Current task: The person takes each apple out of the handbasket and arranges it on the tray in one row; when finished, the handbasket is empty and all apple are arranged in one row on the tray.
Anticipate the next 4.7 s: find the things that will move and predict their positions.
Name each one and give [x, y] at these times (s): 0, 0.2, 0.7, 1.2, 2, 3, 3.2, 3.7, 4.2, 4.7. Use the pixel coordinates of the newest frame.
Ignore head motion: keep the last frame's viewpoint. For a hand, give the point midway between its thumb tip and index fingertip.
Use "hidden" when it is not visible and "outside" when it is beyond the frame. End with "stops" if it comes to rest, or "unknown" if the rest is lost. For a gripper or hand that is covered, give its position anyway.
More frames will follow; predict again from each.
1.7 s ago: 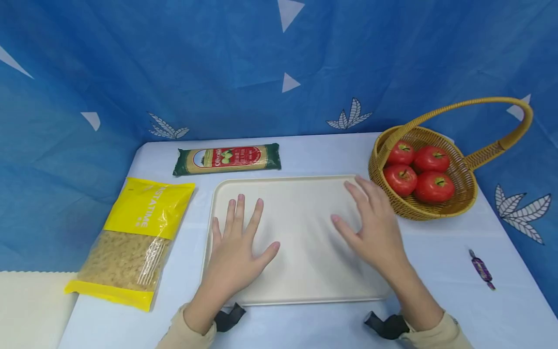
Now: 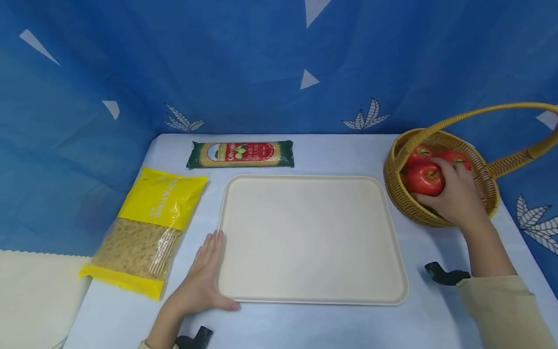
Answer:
red apple: [424, 178] [438, 180] [361, 203] [267, 196] [235, 190] stops
right hand: [426, 177] [437, 178] [357, 204] [263, 198] [228, 190] [300, 191] [341, 193] [429, 186] [445, 191] [446, 190]

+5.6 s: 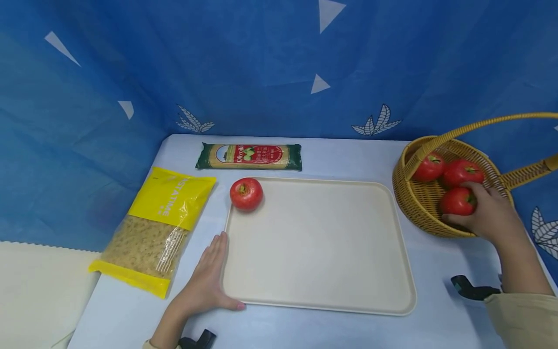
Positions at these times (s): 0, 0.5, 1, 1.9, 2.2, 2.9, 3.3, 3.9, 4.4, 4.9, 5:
red apple: [458, 203] [466, 198] [460, 195] [372, 203] [339, 198] [288, 192] [281, 193] stops
right hand: [461, 202] [471, 195] [459, 194] [367, 205] [333, 200] [282, 194] [274, 194] [269, 193] [275, 194] [319, 205] [334, 208]

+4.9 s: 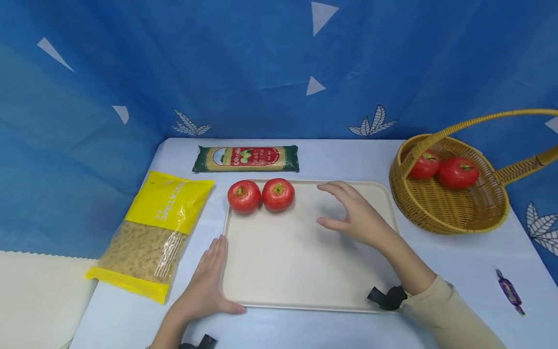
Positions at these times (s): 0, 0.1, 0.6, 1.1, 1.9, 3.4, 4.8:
red apple: [424, 165] [424, 165] [424, 165] [424, 165] [425, 162] [435, 174] [382, 198]
right hand: [317, 205] [332, 208] [408, 204] [435, 173] [422, 155] [440, 174] [383, 203]

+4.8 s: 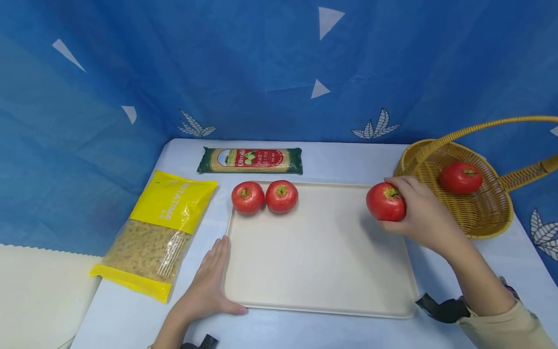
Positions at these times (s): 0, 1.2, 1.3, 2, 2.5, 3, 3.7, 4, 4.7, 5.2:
red apple: [385, 202] [316, 193] stops
right hand: [386, 206] [314, 194] [314, 194] [310, 197] [308, 196] [315, 193] [395, 203] [444, 190] [461, 169] [459, 175]

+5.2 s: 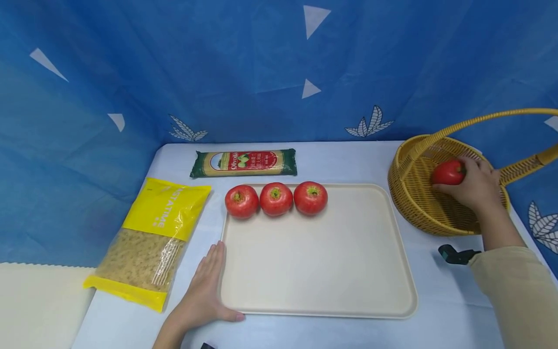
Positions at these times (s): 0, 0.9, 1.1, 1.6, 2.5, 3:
red apple: [449, 174] [455, 185] [455, 193] [414, 210] [351, 199] [344, 197]
right hand: [455, 170] [453, 181] [451, 191] [408, 213] [348, 200] [340, 197]

